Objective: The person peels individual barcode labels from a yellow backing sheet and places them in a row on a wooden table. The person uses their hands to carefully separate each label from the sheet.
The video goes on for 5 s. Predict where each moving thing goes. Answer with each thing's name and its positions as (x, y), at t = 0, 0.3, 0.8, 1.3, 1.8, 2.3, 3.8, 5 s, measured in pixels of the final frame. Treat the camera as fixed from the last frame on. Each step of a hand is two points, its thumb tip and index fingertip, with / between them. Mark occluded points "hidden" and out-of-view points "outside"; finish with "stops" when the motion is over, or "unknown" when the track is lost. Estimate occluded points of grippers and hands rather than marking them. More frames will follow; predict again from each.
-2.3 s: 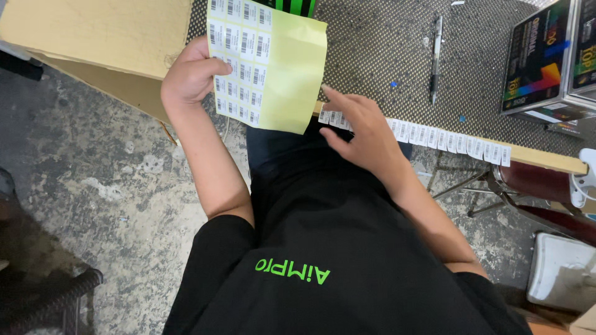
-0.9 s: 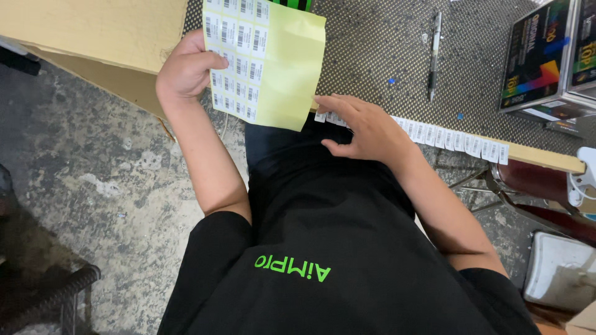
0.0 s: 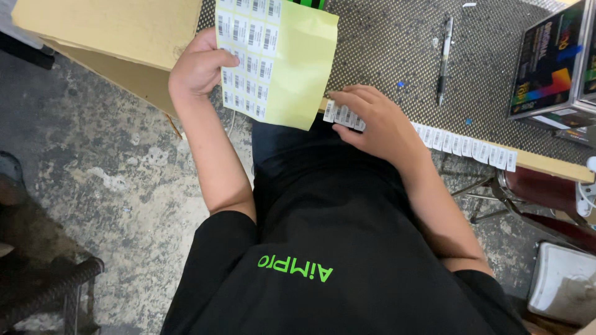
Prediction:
yellow backing sheet of barcode labels: (275, 61) (281, 58) (312, 76) (467, 83) (481, 72) (472, 86) (390, 68) (380, 71)
white barcode label: (260, 112) (264, 108) (300, 137) (410, 142) (410, 131) (411, 133) (394, 123) (393, 123)
left hand: (241, 65)/(257, 44) (248, 70)/(261, 41) (270, 91)/(282, 54) (388, 159)/(392, 130) (389, 143)/(384, 124) (389, 139)/(391, 122) (400, 140)/(389, 136) (399, 139)/(382, 138)
right hand: (335, 133)/(331, 100) (344, 131)/(341, 96) (394, 169)/(410, 96) (497, 107)/(514, 94) (515, 105)/(543, 88) (535, 107)/outside (397, 138)/(396, 131) (397, 132)/(395, 128)

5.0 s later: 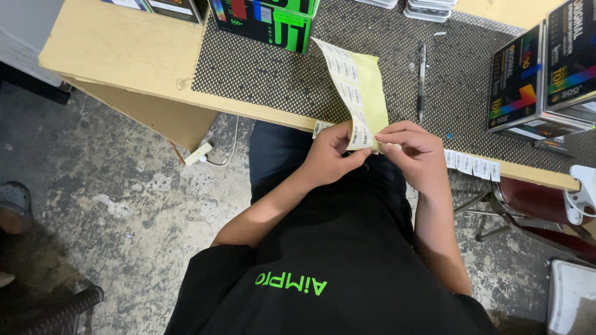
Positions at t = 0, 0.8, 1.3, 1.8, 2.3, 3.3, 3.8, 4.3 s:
yellow backing sheet of barcode labels: (358, 95) (351, 104) (317, 126) (168, 164) (175, 161) (178, 157) (178, 160) (235, 156)
white barcode label: (373, 140) (382, 143) (407, 129) (305, 117) (302, 118) stops
left hand: (378, 154)/(363, 154) (362, 156)/(365, 151) (289, 157)/(287, 134) (199, 165)/(193, 140) (164, 201)/(160, 179) (128, 208)/(124, 188) (132, 187)/(127, 168) (203, 180)/(199, 135)
right hand: (380, 149)/(377, 145) (381, 151)/(385, 148) (413, 131)/(414, 129) (299, 120)/(299, 99) (294, 126)/(295, 101) (289, 130)/(290, 117) (291, 135)/(290, 118) (301, 159)/(296, 125)

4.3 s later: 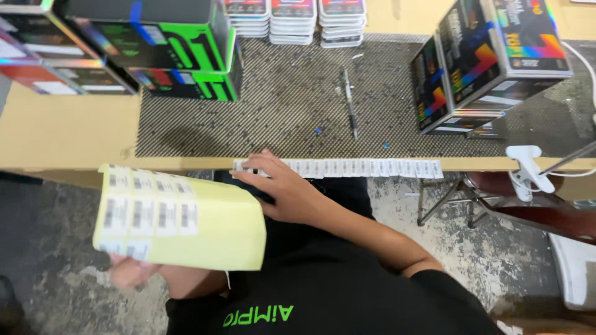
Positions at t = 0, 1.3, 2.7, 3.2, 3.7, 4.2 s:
yellow backing sheet of barcode labels: (182, 219) (358, 124) (297, 173) (299, 173) (299, 172) (272, 171)
white barcode label: hidden hidden (328, 193) (338, 192) (340, 191) (342, 174)
left hand: (153, 250)/(139, 209) (316, 192)/(309, 186) (311, 203)/(298, 213) (311, 197)/(298, 211) (312, 199)/(304, 213) (264, 216)/(261, 220)
right hand: (252, 204)/(237, 175) (367, 161)/(398, 119) (322, 207)/(316, 190) (331, 207)/(332, 194) (335, 203)/(340, 198) (343, 184)/(353, 182)

